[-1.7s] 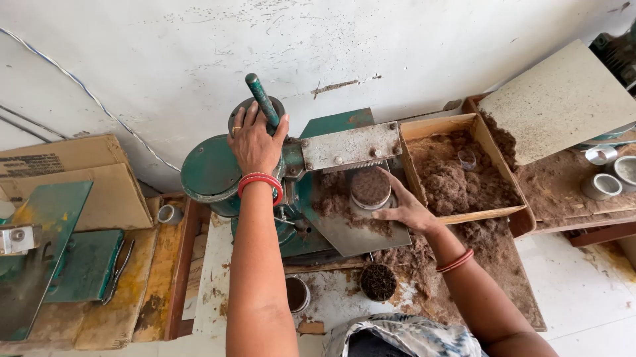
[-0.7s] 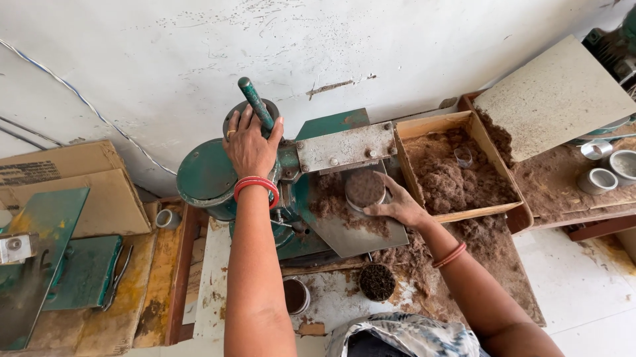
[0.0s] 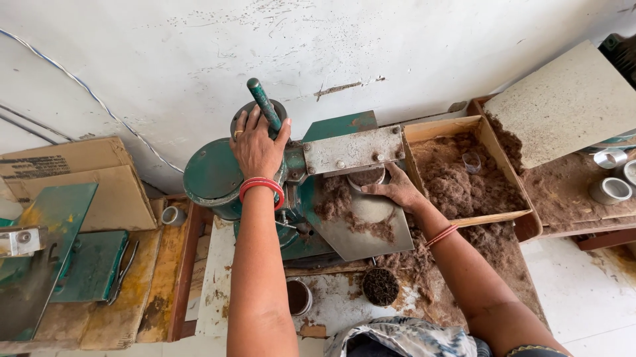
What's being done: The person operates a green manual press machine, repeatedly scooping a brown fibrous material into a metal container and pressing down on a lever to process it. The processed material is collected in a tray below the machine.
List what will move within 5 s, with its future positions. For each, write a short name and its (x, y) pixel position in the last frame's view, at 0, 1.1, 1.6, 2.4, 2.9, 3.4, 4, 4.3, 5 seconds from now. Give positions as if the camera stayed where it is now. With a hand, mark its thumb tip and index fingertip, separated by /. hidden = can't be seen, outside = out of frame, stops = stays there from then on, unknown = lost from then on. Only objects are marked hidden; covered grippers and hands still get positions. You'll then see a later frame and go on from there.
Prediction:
metal cup of trimmed brown fibres: (367, 177) (369, 181) (368, 172) (368, 179) (369, 181) (373, 188) (367, 172) (457, 212) (362, 260)
left hand: (290, 122)/(275, 120) (290, 122)/(274, 119) (289, 122)/(273, 112) (289, 122)/(272, 117) (290, 122)/(273, 117) (291, 123)/(275, 118) (291, 121)/(274, 111) (290, 120)/(271, 112) (282, 114)/(262, 109)
right hand: (366, 188)/(372, 161) (366, 198)/(374, 166) (365, 187)/(373, 160) (365, 193)/(375, 163) (367, 198)/(385, 162) (370, 207)/(379, 169) (367, 184)/(371, 159) (447, 222)/(458, 204) (288, 313)/(290, 270)

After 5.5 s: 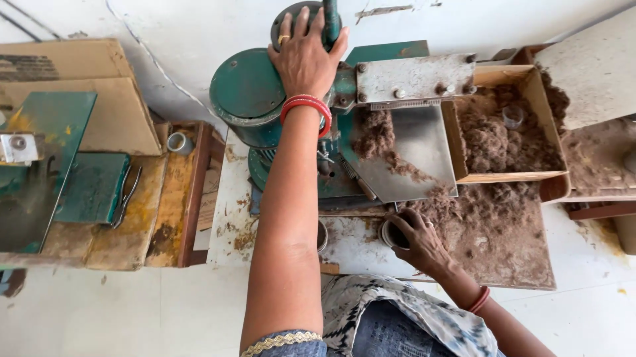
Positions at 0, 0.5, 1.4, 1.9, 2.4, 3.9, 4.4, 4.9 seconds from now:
metal cup of dark brown fibres: (399, 232) (413, 168) (415, 144) (408, 131) (405, 125) (402, 131) (400, 123) (407, 143)
left hand: (344, 30)/(321, 9) (344, 35)/(323, 22) (339, 38)/(318, 31) (338, 39)/(318, 34) (337, 43)/(316, 33) stops
right hand: (394, 250)/(387, 214) (397, 185)/(403, 147) (412, 167)/(430, 127) (406, 152)/(430, 115) (404, 139)/(420, 111) (404, 144)/(415, 111) (401, 131)/(400, 112) (417, 166)/(427, 125)

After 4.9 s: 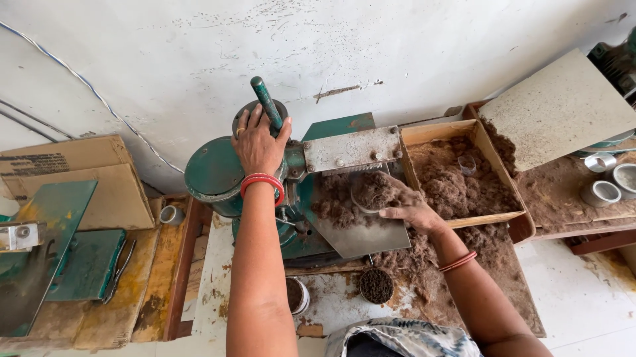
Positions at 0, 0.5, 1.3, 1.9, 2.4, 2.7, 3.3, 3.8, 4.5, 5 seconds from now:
metal cup of dark brown fibres: (371, 192) (366, 184) (369, 188) (367, 186) (364, 175) (367, 184) (366, 187) (364, 176) (370, 192) (363, 180)
right hand: (379, 214)/(386, 175) (368, 198)/(384, 166) (376, 203)/(380, 171) (369, 200)/(385, 169) (370, 180)/(373, 162) (371, 198)/(379, 166) (367, 202)/(384, 171) (362, 183)/(362, 170) (369, 212)/(383, 173) (365, 192)/(377, 167)

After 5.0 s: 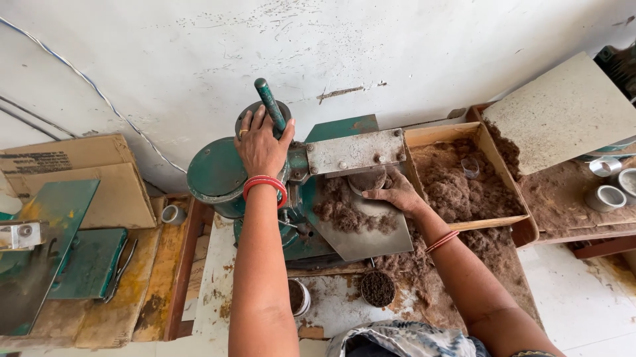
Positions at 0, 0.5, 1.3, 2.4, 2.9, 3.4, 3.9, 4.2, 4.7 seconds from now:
metal cup of dark brown fibres: (367, 180) (368, 179) (367, 184) (373, 193) (366, 179) (367, 177) (370, 190) (365, 182) (364, 174)
right hand: (369, 193)/(381, 168) (371, 191)/(382, 163) (368, 199)/(377, 170) (373, 215)/(383, 175) (368, 191)/(383, 167) (370, 187)/(377, 160) (371, 211)/(380, 175) (367, 198)/(380, 168) (365, 180)/(367, 162)

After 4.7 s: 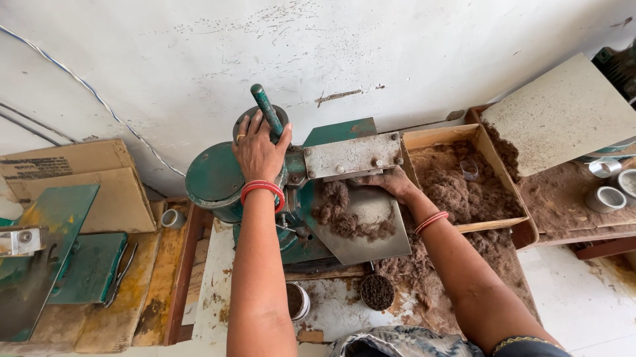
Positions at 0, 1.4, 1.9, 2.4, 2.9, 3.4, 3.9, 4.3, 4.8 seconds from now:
metal cup of dark brown fibres: (363, 178) (365, 178) (370, 194) (365, 180) (368, 186) (368, 190) (364, 176) (370, 192) (368, 189)
right hand: (363, 183)/(366, 165) (368, 187)/(375, 161) (369, 214)/(381, 175) (365, 190)/(371, 168) (370, 202)/(380, 170) (367, 207)/(378, 173) (362, 185)/(367, 165) (373, 213)/(382, 175) (367, 206)/(382, 173)

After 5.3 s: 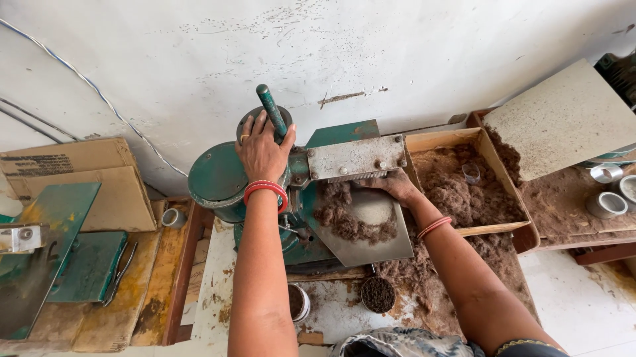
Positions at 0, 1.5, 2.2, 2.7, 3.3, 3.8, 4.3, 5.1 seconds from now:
metal cup of dark brown fibres: (365, 178) (367, 177) (370, 192) (366, 176) (374, 195) (367, 182) stops
right hand: (365, 185)/(367, 168) (368, 184)/(370, 165) (370, 211)/(378, 176) (365, 183)/(368, 165) (380, 221)/(386, 177) (367, 195)/(374, 169) (371, 198)/(383, 167) (367, 197)/(376, 170)

